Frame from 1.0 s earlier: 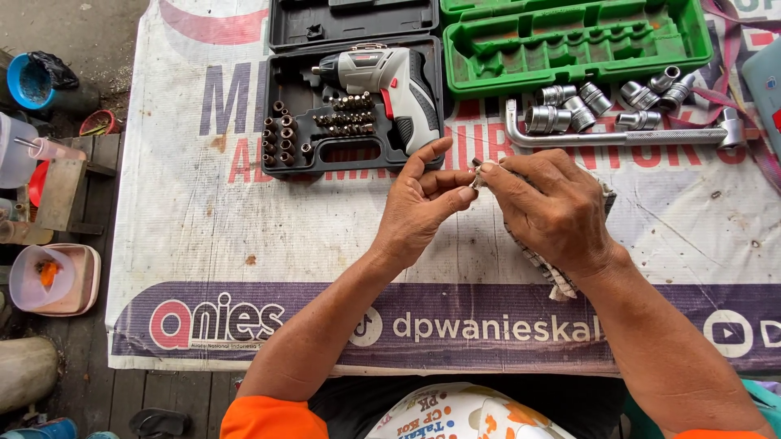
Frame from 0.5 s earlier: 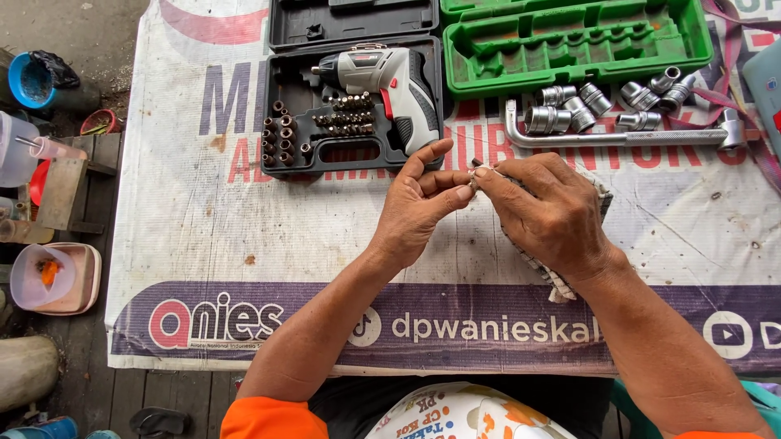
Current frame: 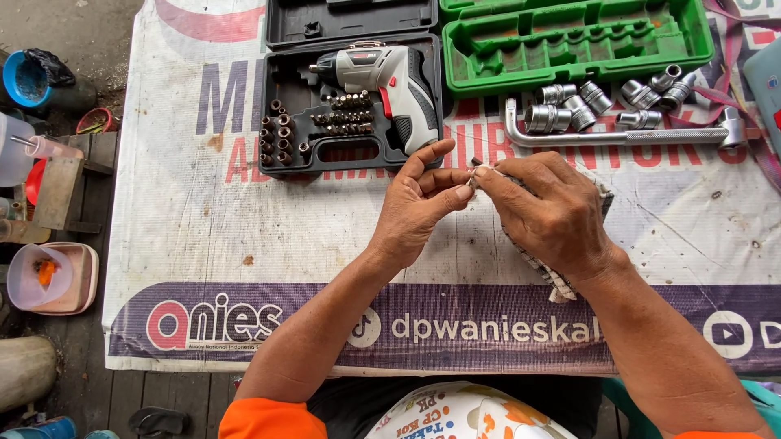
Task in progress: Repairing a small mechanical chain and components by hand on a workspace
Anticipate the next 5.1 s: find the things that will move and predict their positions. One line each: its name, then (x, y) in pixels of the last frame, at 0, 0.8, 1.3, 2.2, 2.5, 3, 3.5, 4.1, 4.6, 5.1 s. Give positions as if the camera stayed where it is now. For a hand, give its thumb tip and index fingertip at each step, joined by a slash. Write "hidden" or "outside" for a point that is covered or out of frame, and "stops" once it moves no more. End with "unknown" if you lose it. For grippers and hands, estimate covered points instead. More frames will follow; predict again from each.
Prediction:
left hand: (469, 188)/(451, 142) (460, 179)/(445, 141) (467, 184)/(444, 143) (467, 184)/(440, 139) (469, 188)/(436, 133) (458, 182)/(426, 134) (464, 183)/(444, 147) (471, 190)/(459, 150) (464, 184)/(457, 150) (469, 189)/(454, 145)

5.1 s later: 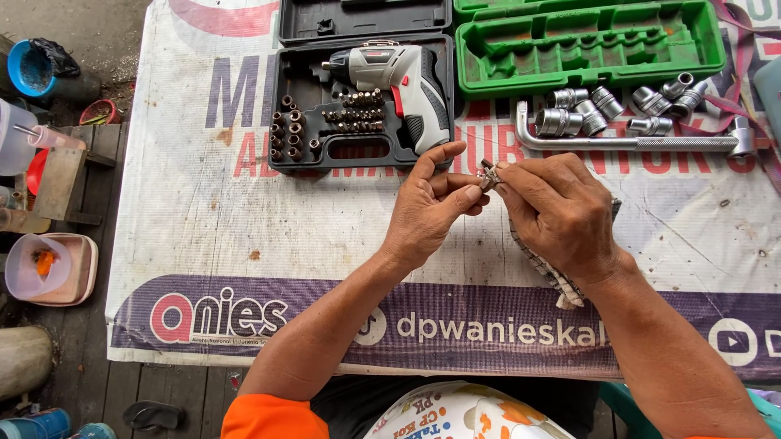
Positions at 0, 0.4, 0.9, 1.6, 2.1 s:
left hand: (478, 189)/(463, 145) (479, 190)/(456, 140) (474, 182)/(446, 135) (468, 182)/(448, 142) (475, 186)/(451, 141)
right hand: (504, 177)/(500, 172) (497, 183)/(493, 183) (494, 186)/(490, 184) stops

